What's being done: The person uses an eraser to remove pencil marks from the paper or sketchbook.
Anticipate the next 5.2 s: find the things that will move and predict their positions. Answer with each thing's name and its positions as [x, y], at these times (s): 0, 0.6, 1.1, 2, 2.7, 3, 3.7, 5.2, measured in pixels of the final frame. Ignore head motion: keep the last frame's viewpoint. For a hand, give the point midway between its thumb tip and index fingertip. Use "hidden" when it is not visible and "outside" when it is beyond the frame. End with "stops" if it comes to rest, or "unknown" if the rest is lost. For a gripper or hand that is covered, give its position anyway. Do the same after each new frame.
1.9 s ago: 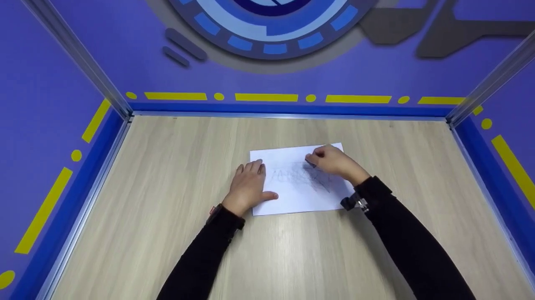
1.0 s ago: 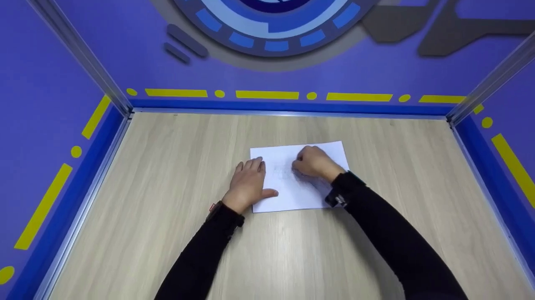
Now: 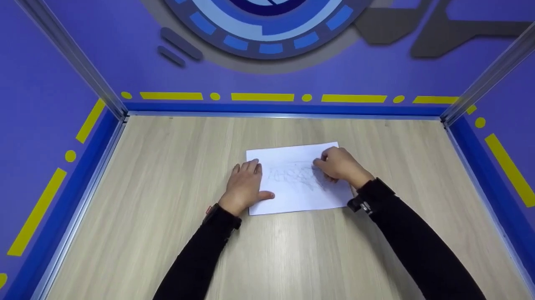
small eraser: [320, 162] [272, 163] [290, 162] [341, 161] [335, 152] [299, 158] [309, 157] [296, 155]
right hand: [321, 169] [279, 169] [296, 169] [341, 169] [332, 158] [303, 167] [312, 166] [298, 166]

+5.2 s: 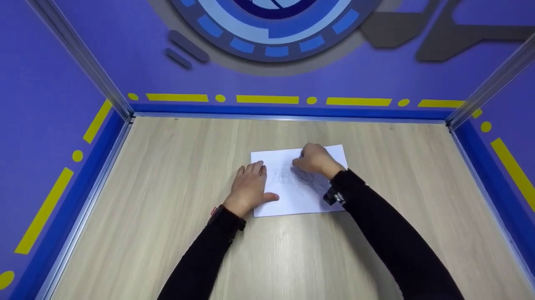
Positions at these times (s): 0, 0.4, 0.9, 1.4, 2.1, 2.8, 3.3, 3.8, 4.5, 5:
small eraser: [300, 157] [299, 161] [338, 158] [345, 159] [296, 158] [316, 159] [341, 162] [326, 162] [280, 166] [319, 166]
right hand: [303, 168] [304, 169] [339, 168] [345, 169] [300, 169] [319, 168] [342, 171] [326, 172] [284, 176] [323, 175]

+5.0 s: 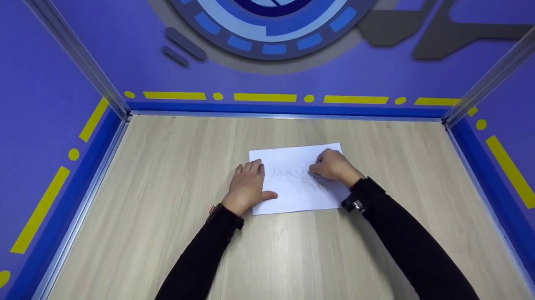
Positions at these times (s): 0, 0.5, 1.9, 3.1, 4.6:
small eraser: [317, 163] [337, 165] [303, 164] [298, 164] [327, 169]
right hand: [321, 173] [338, 174] [307, 173] [302, 172] [332, 175]

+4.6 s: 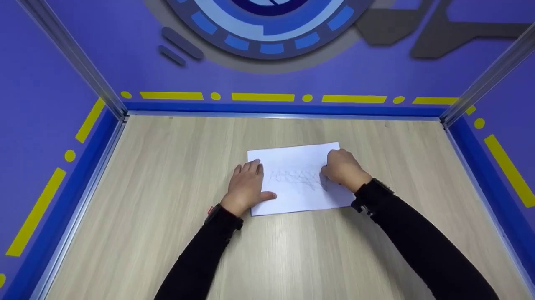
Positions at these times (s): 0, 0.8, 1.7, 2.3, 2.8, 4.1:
small eraser: [325, 169] [273, 169] [336, 167] [286, 167] [276, 169] [324, 165]
right hand: [330, 175] [278, 178] [337, 175] [289, 176] [279, 177] [326, 175]

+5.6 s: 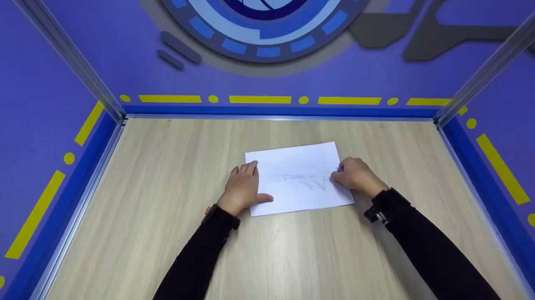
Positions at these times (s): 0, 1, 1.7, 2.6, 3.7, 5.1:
small eraser: [339, 171] [274, 173] [323, 171] [305, 175] [337, 172] [293, 176]
right hand: [341, 180] [279, 183] [323, 179] [307, 185] [336, 182] [297, 186]

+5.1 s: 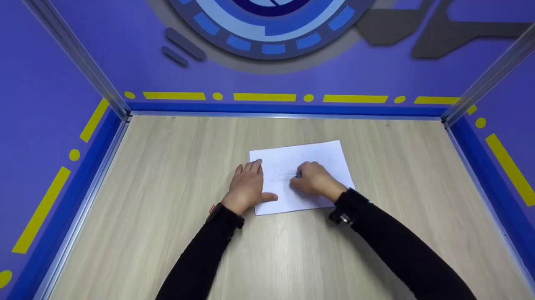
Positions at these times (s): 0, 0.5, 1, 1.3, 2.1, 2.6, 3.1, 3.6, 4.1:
small eraser: [298, 175] [352, 173] [343, 172] [306, 172] [332, 173] [344, 172] [291, 169] [296, 165] [326, 164]
right hand: [301, 185] [354, 183] [343, 181] [307, 183] [333, 182] [344, 182] [293, 178] [300, 174] [328, 173]

